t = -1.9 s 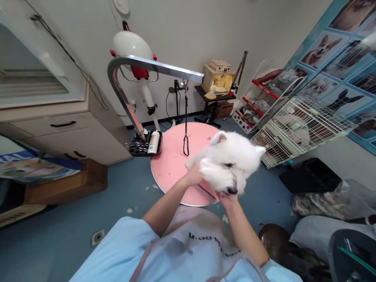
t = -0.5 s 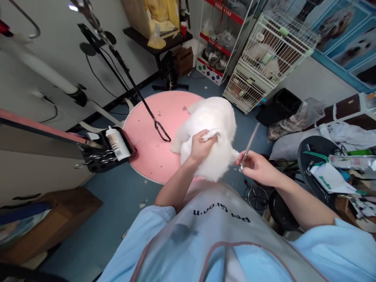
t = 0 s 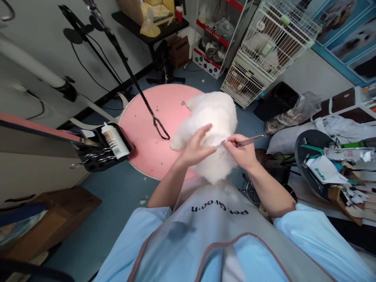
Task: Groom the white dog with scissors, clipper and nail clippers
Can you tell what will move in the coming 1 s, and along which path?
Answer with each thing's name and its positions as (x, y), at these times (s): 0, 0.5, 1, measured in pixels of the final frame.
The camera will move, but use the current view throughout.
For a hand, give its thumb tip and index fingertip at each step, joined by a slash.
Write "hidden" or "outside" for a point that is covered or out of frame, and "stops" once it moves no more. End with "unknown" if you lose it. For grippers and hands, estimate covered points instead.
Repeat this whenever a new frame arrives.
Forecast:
fluffy white dog: (210, 133) (208, 134) (203, 135)
steel grooming scissors: (244, 142) (242, 145) (229, 163)
left hand: (217, 145)/(214, 131) (220, 150)/(219, 153) (212, 136)/(211, 140)
right hand: (224, 141)/(225, 145) (221, 148)/(224, 152) (221, 184)/(221, 175)

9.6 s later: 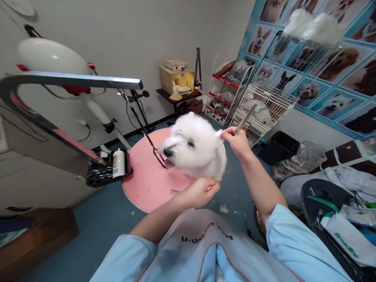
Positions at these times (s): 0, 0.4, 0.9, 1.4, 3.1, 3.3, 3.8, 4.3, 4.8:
fluffy white dog: (199, 149) (200, 149) (197, 160) (196, 165) (195, 166) stops
steel grooming scissors: (242, 123) (244, 121) (230, 130) (222, 163) (224, 167) (224, 168) (225, 166) (223, 164) (222, 167)
left hand: (221, 175)/(220, 180) (217, 138)/(216, 143) (213, 143)/(207, 147) (210, 147)/(207, 150) (209, 157)/(203, 162) (207, 158)/(202, 162) (209, 160)/(202, 163) (206, 153)/(201, 160) (205, 153)/(200, 160)
right hand: (221, 132)/(223, 135) (219, 133)/(223, 137) (217, 147)/(220, 149) (227, 181)/(220, 176) (238, 185)/(235, 185) (239, 185)/(237, 184) (243, 182)/(241, 182) (233, 180)/(233, 180) (231, 182)/(232, 183)

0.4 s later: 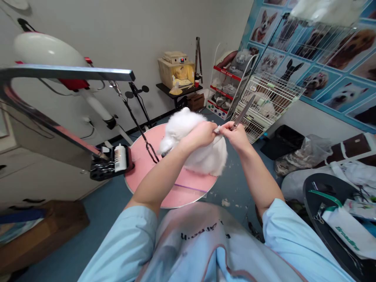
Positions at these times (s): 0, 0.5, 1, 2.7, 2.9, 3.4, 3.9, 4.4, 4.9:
fluffy white dog: (197, 144) (194, 156) (193, 161) (191, 161) stops
steel grooming scissors: (241, 115) (227, 124) (220, 159) (222, 163) (222, 163) (223, 162) (220, 159) (219, 162) (220, 162)
left hand: (214, 133)/(214, 138) (210, 138)/(204, 142) (206, 142)/(204, 145) (205, 152)/(200, 157) (204, 153)/(199, 158) (205, 155)/(198, 159) (202, 148)/(198, 155) stops
right hand: (216, 127)/(221, 132) (214, 142)/(218, 144) (225, 176)/(218, 171) (235, 180)/(232, 180) (236, 180)/(234, 179) (240, 177)/(239, 177) (230, 175)/(231, 175) stops

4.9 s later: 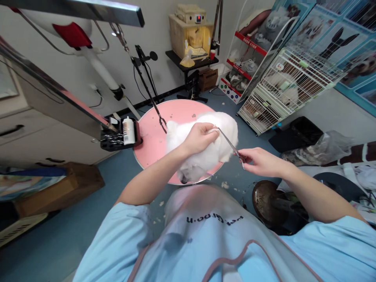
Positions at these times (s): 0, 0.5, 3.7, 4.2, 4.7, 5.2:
fluffy white dog: (203, 146) (203, 146) (206, 129) (200, 138) (199, 142) (198, 147)
steel grooming scissors: (234, 148) (237, 148) hidden hidden (213, 162) (218, 159)
left hand: (219, 133)/(212, 140) (219, 141)/(211, 144) (157, 125)/(163, 119) (193, 143)/(193, 140) (188, 146)/(190, 149) (194, 148)/(193, 150)
right hand: (244, 165)/(244, 166) (252, 162)/(245, 163) (208, 147)/(210, 134) (205, 151)/(203, 137) (212, 163)/(213, 157) (226, 182)/(225, 177)

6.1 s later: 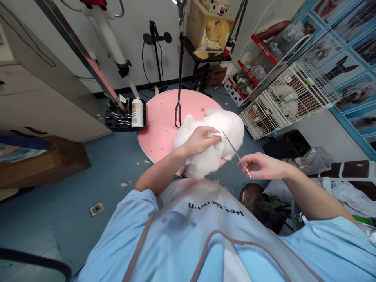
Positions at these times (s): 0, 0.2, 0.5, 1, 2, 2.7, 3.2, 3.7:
fluffy white dog: (209, 140) (209, 139) (209, 139) (208, 136) (208, 135) (208, 134) (221, 122) (239, 116)
steel grooming scissors: (236, 154) (236, 152) (236, 152) (236, 152) (237, 152) (222, 175) (203, 170) (204, 172)
left hand: (223, 139)/(220, 141) (224, 138)/(221, 140) (223, 138)/(219, 140) (223, 136)/(219, 140) (223, 135)/(221, 139) (166, 119)/(166, 126) (212, 131)/(210, 127) (228, 107)/(240, 111)
right hand: (245, 177)/(243, 174) (245, 176)/(244, 173) (244, 176)/(239, 171) (246, 175)/(240, 171) (246, 174)/(240, 170) (218, 166)/(220, 170) (208, 172)/(208, 169) (208, 175)/(207, 175)

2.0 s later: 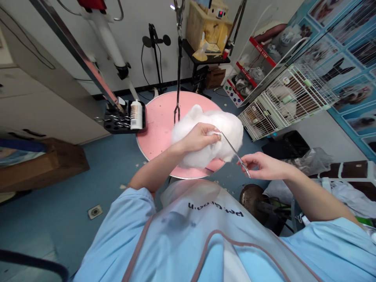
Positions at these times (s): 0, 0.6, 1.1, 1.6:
fluffy white dog: (207, 137) (207, 136) (220, 123) (237, 118)
steel grooming scissors: (236, 154) (221, 176) (203, 172) (203, 174)
left hand: (221, 137)/(220, 141) (165, 121)/(165, 128) (211, 133)/(209, 129) (226, 109)/(238, 112)
right hand: (245, 176)/(239, 172) (218, 167)/(220, 172) (207, 173)/(207, 170) (208, 177)/(207, 176)

